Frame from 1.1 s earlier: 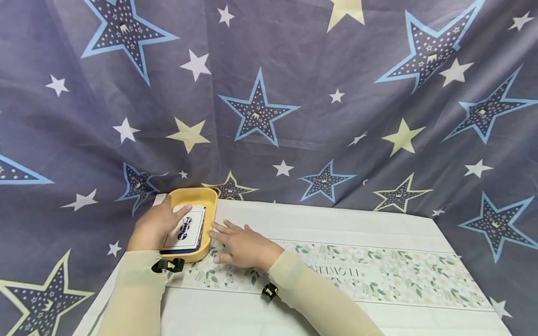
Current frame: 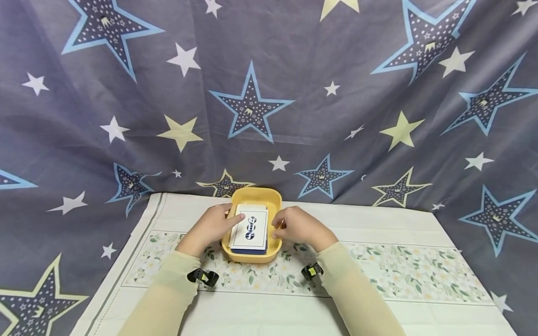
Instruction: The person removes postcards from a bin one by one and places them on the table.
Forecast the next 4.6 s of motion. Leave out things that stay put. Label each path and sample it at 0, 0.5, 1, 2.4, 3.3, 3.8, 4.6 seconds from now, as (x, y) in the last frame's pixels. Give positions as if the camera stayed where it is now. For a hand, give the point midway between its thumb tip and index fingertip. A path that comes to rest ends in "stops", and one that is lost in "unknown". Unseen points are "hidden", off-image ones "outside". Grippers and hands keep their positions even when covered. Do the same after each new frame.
yellow plastic bin: (253, 225) (270, 227) stops
white postcard with blue circles: (250, 228) (266, 229) (267, 229) (264, 230) (266, 223) (279, 212) (320, 209)
left hand: (234, 208) (242, 215) (241, 221) stops
right hand: (266, 231) (283, 232) (282, 227) (265, 225) (264, 208) (279, 202) (321, 197)

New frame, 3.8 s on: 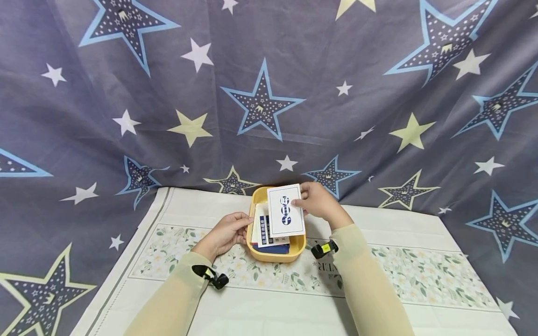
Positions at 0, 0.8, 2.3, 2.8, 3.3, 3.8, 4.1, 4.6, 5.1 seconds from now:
white postcard with blue circles: (286, 210) (327, 208) (322, 229) stops
right hand: (286, 200) (327, 197) (324, 223) (324, 223) (324, 220) (309, 204) (290, 200) (265, 204) (267, 220)

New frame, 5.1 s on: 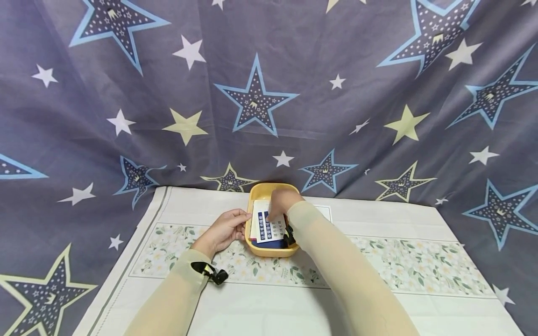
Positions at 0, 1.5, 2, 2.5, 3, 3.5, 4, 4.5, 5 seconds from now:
white postcard with blue text bars: (270, 223) (291, 200) (324, 202) (328, 214) (324, 220) stops
right hand: (265, 216) (289, 188) (323, 192) (327, 204) (323, 211) (323, 214) (323, 215) (319, 205) (285, 200)

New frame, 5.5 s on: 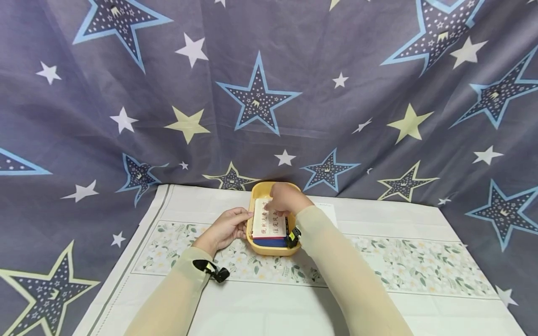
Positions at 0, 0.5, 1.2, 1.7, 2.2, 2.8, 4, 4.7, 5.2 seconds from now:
cream postcard with orange calligraphy: (269, 218) (269, 218) (269, 217) (277, 210) (300, 204) (324, 204) (325, 220) stops
right hand: (262, 206) (264, 217) (269, 208) (274, 191) (300, 187) (325, 191) (328, 214) (332, 215) (321, 201)

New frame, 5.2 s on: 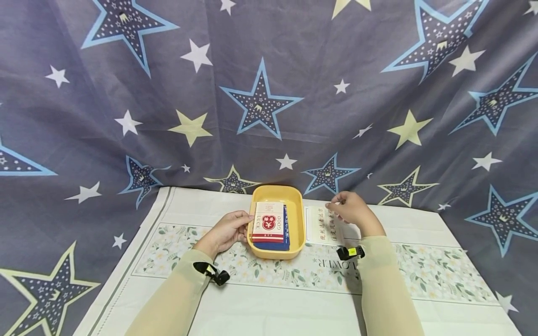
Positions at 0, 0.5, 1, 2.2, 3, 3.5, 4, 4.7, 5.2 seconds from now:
cream and red good luck postcard: (268, 222) (268, 222) (268, 222) (271, 222) (284, 212) (313, 208) (332, 212) (332, 225) (330, 228)
right hand: (321, 205) (302, 201) (273, 200) (271, 216) (284, 196) (315, 192) (333, 196) (331, 212) (331, 220)

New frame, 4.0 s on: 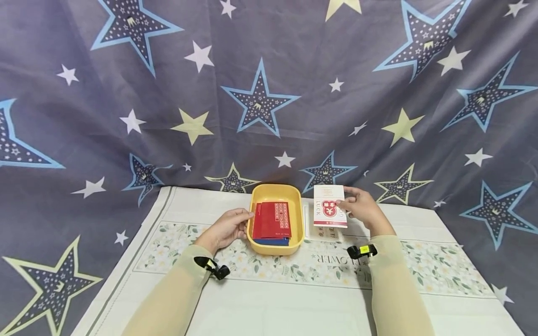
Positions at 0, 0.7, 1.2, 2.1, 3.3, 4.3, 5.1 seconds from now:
cream and red good luck postcard: (330, 206) (330, 220) (329, 224) stops
red postcard with small pale text block: (272, 220) (272, 220) (272, 220) (272, 220) (272, 220) (268, 221) (297, 200)
right hand: (331, 194) (329, 209) (329, 217) (329, 208) (267, 212) (268, 212) (295, 189)

